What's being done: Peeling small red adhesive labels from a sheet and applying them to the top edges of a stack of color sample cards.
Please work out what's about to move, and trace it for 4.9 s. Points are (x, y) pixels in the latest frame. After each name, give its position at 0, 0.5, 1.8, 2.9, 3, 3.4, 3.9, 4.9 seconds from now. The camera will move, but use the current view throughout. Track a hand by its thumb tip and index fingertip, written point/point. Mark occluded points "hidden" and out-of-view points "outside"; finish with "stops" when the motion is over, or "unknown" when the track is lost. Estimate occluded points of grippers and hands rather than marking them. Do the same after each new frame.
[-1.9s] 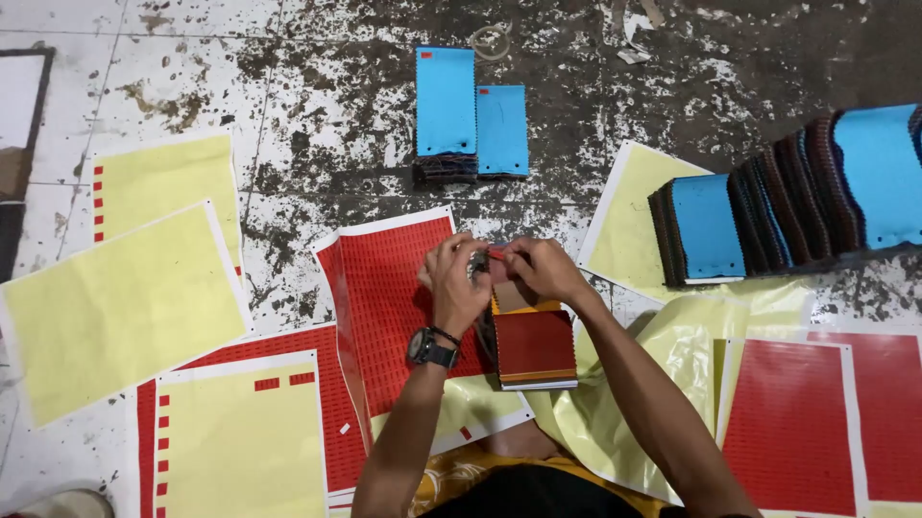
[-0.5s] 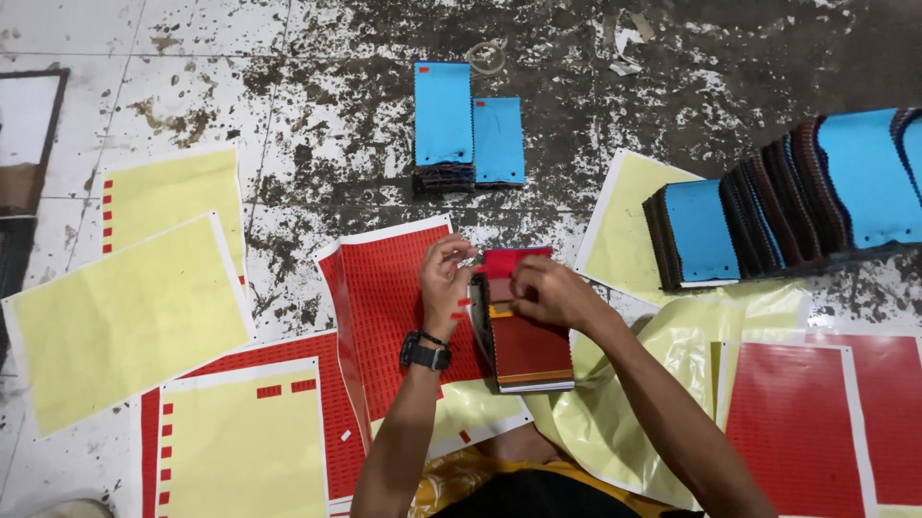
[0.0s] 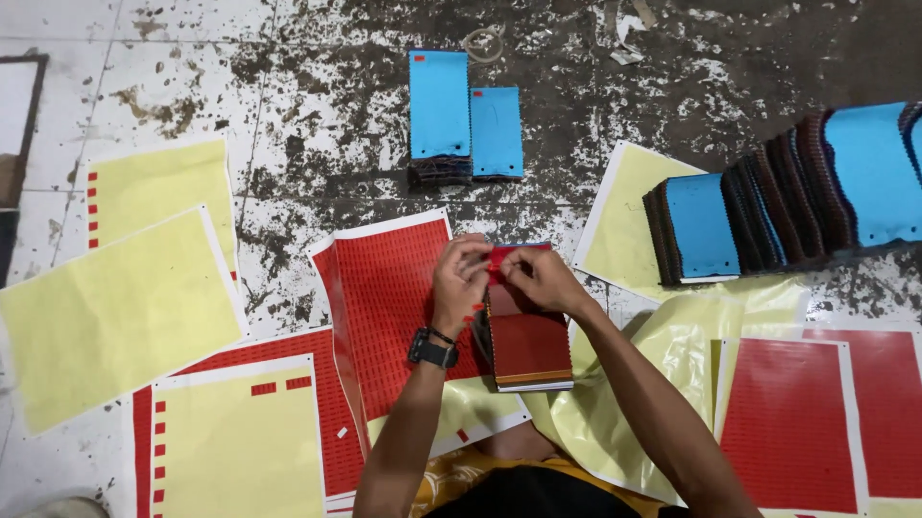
small red label: (477, 307) hidden (486, 284) (494, 258) (492, 257) (494, 255) hidden hidden
small red label: (468, 319) hidden (477, 298) hidden hidden hidden (473, 297) (494, 280)
left hand: (481, 274)/(487, 249) (474, 276)/(489, 260) (480, 245)/(486, 243) (478, 272)/(490, 262) (479, 272)/(491, 258) (474, 271)/(485, 260) (476, 237)/(493, 234) (466, 235)/(468, 231)
right hand: (502, 273)/(499, 270) (505, 262)/(501, 263) (495, 290)/(490, 287) (502, 264)/(497, 261) (501, 272)/(498, 265) (508, 253)/(515, 255) (498, 298)/(492, 289) (505, 285)/(497, 280)

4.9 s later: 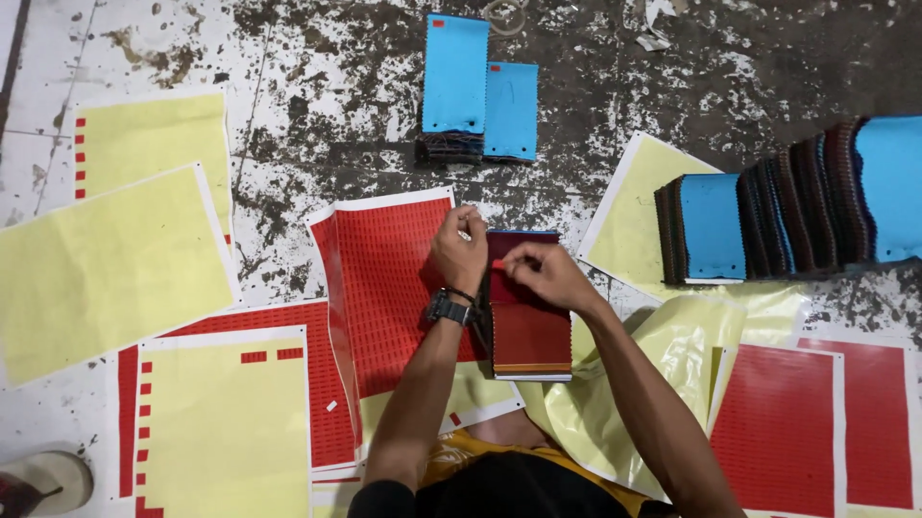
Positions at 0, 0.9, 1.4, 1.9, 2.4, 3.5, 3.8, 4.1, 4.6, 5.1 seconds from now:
multicolored fabric swatch stack: (527, 305) (527, 306) (529, 305) (527, 305) (529, 307) (524, 305) (525, 308) (542, 321) (540, 304) (540, 304)
crumpled glossy yellow backing sheet: (663, 377) (663, 377) (663, 377) (663, 377) (663, 377) (663, 377) (663, 377) (663, 377) (678, 408) (708, 398)
left hand: (474, 215)/(477, 212) (489, 255)/(498, 245) (487, 257)/(498, 246) (489, 247)/(507, 238) (491, 245)/(504, 241) (494, 241)/(511, 256) (495, 257)/(510, 255) (545, 280)/(544, 271) (715, 399)/(686, 374) (693, 393)/(716, 368)
right hand: (510, 270)/(502, 265) (506, 260)/(509, 251) (516, 246)/(517, 236) (527, 296)/(526, 287) (517, 284)/(503, 251) (522, 353)/(517, 336) (515, 379)/(520, 342) (601, 380)/(618, 358) (730, 409)/(711, 390) (690, 376)/(711, 374)

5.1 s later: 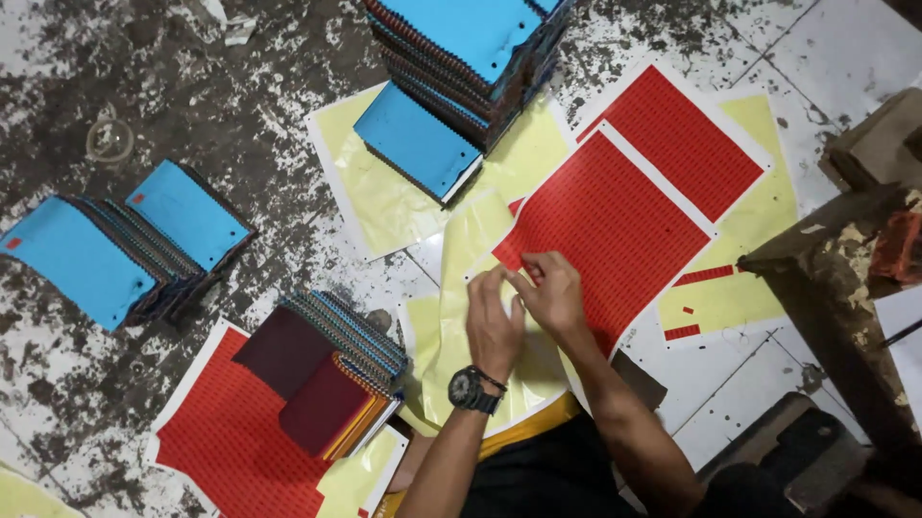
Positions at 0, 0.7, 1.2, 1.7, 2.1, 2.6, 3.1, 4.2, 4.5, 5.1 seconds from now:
small red label: hidden hidden hidden hidden hidden (493, 274) (492, 266) (453, 271) (398, 293) (257, 415)
left hand: (514, 297)/(503, 269) (516, 282)/(510, 277) (498, 274)/(498, 273) (509, 278)/(486, 266) (504, 287)/(477, 264) (489, 278)/(462, 260) (491, 270)/(464, 252) (426, 274)/(405, 263) (354, 319)/(354, 296) (226, 427)/(256, 415)
right hand: (511, 277)/(525, 257) (526, 276)/(524, 276) (514, 267)/(519, 261) (511, 265)/(525, 248) (508, 267)/(516, 263) (502, 254)/(518, 245) (506, 256)/(516, 248) (481, 277)/(489, 270) (406, 367)/(419, 314) (270, 411)/(268, 407)

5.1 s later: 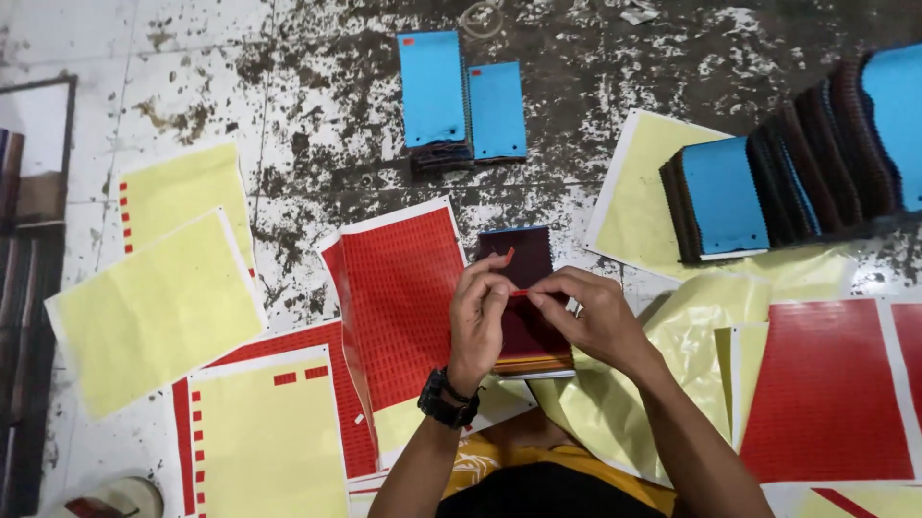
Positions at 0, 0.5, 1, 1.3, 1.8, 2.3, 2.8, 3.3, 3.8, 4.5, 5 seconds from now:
small red label: (520, 292) (491, 241) (492, 243) hidden hidden hidden hidden hidden hidden hidden hidden
left hand: (499, 281)/(515, 292) (467, 267)/(470, 254) (472, 262)/(486, 248) (478, 266)/(489, 247) (465, 265)/(470, 234) (473, 263)/(474, 229) (472, 258)/(487, 247) (459, 259)/(458, 240) (470, 261)/(470, 234) (470, 258)/(488, 246) (451, 256)/(443, 254)
right hand: (532, 298)/(531, 294) (504, 246)/(500, 247) (501, 250)/(499, 248) (512, 252)/(503, 228) (501, 273)/(502, 260) (502, 247)/(497, 248) (499, 250)/(503, 246) (503, 241)/(516, 246) (504, 259)/(500, 255) (510, 251)/(510, 228) (508, 264)/(514, 257)

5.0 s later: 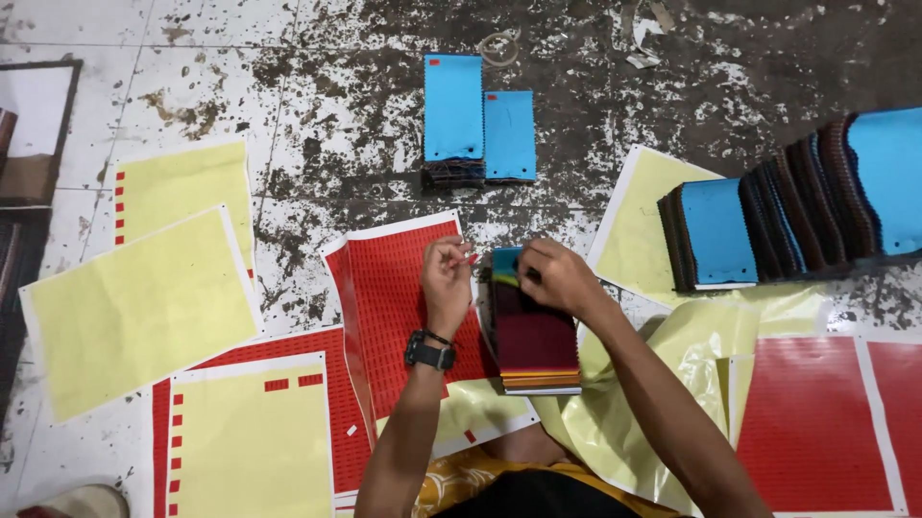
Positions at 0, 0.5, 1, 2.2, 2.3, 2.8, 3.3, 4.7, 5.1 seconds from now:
small red label: (474, 259) (503, 271) (504, 259) hidden hidden hidden hidden hidden hidden
small red label: hidden hidden hidden (492, 293) (497, 288) (502, 260) (501, 262) hidden hidden
left hand: (464, 266)/(458, 263) (493, 271)/(489, 263) (480, 274)/(496, 263) (485, 242)/(505, 241) (479, 247)/(487, 240) (480, 270)/(492, 262) (481, 275)/(494, 265) (508, 281)/(513, 275) (511, 298)/(512, 274)
right hand: (518, 278)/(524, 272) (512, 275)/(509, 270) (515, 264)/(512, 264) (500, 294)/(495, 289) (505, 288)/(500, 285) (514, 262)/(511, 263) (528, 266)/(527, 258) (534, 315)/(526, 305) (541, 311)/(530, 289)

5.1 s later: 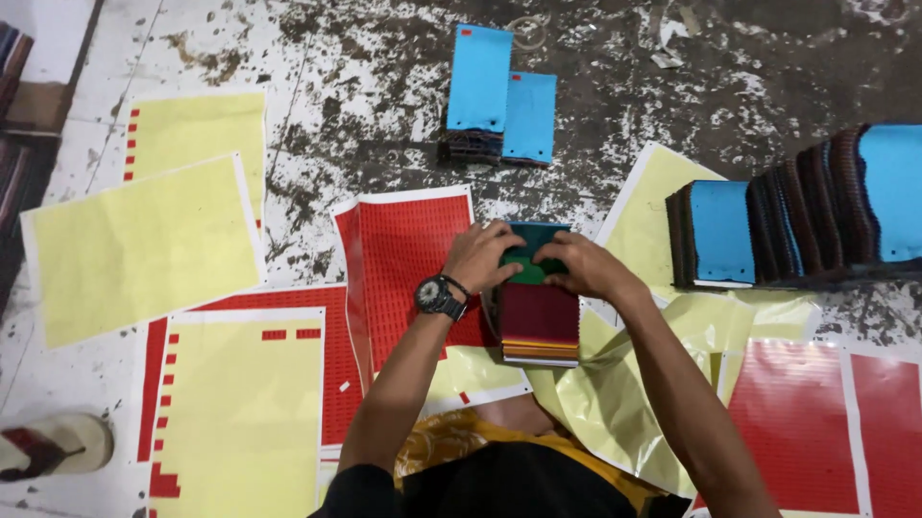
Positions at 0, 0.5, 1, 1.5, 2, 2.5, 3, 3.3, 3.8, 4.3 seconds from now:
curled red label sheet: (425, 295) (425, 295) (416, 305) (421, 322) stops
left hand: (519, 267)/(522, 244) (466, 292)/(456, 287) (402, 356)/(402, 348) (415, 371)/(411, 336) (422, 358)/(416, 325) (406, 385)/(408, 376) (427, 402)/(431, 397) (430, 404)/(422, 389) (396, 398)/(398, 392) (385, 403)/(389, 387)
right hand: (546, 283)/(538, 261) (493, 356)/(484, 331) (479, 421)/(476, 413) (460, 435)/(457, 415) (436, 391)/(441, 367) (432, 386)/(438, 369) (432, 390)/(440, 382) (441, 402)/(440, 391) (431, 388)/(434, 368) (433, 389)/(433, 383)

